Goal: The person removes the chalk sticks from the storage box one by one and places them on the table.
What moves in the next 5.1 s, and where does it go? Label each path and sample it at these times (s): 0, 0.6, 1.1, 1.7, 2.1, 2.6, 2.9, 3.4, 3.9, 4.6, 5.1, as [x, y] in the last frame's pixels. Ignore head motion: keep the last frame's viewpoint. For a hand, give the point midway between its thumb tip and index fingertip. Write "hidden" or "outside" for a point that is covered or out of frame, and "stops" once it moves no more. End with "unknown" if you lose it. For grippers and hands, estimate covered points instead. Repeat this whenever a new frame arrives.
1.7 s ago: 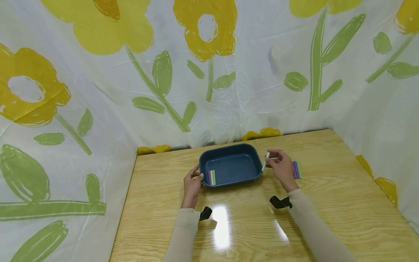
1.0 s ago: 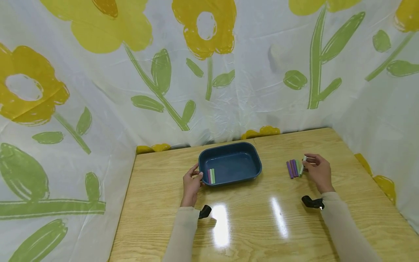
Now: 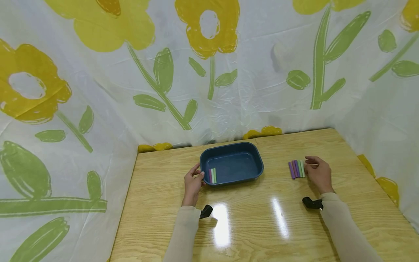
green chalk stick: [215, 175] [215, 175] [215, 175] [215, 175] [215, 175] [215, 175] [215, 175] [215, 175] [217, 173] [229, 165] [267, 163]
right hand: [305, 161] [276, 155] [248, 157] [226, 162] [215, 162] [212, 167] [213, 170] [213, 174] [215, 170] [228, 158] [267, 156]

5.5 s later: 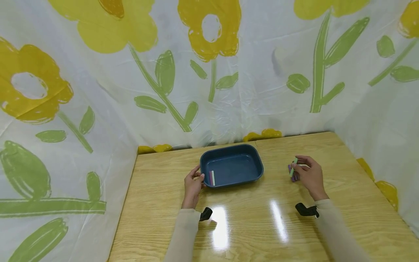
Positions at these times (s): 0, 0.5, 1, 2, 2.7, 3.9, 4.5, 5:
green chalk stick: [293, 167] [309, 173] [308, 173] hidden [305, 173] stops
right hand: [294, 161] [311, 165] [308, 166] [281, 157] [236, 164] [211, 169] [211, 174] [210, 175]

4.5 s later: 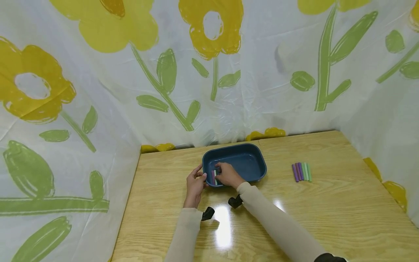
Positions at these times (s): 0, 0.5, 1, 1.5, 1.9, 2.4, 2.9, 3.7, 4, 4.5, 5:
white chalk stick: [215, 177] [215, 176] [216, 176] [217, 172] [224, 167] [250, 161] [285, 159] [317, 171] [315, 171] [312, 172] [312, 172]
right hand: [213, 173] [213, 174] [213, 176] [214, 168] [221, 160] [249, 155] [285, 153] [316, 164] [315, 165] [310, 161] [276, 154]

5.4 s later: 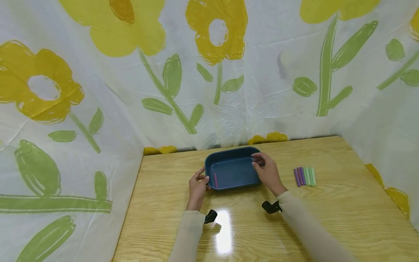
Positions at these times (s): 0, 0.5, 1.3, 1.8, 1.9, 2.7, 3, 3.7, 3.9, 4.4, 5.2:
purple chalk stick: [215, 180] [215, 180] [215, 180] [216, 178] [216, 177] [217, 172] [229, 165] [273, 164] [284, 165] [311, 168] [317, 175]
right hand: [251, 160] [227, 165] [213, 168] [213, 176] [213, 177] [215, 168] [226, 160] [272, 158] [284, 160] [310, 164] [316, 171]

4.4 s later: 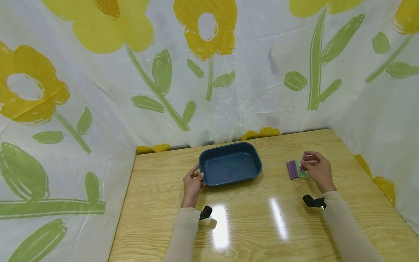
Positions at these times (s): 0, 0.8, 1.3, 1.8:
purple chalk stick: [302, 162] [309, 168] stops
right hand: [302, 158] [308, 164] stops

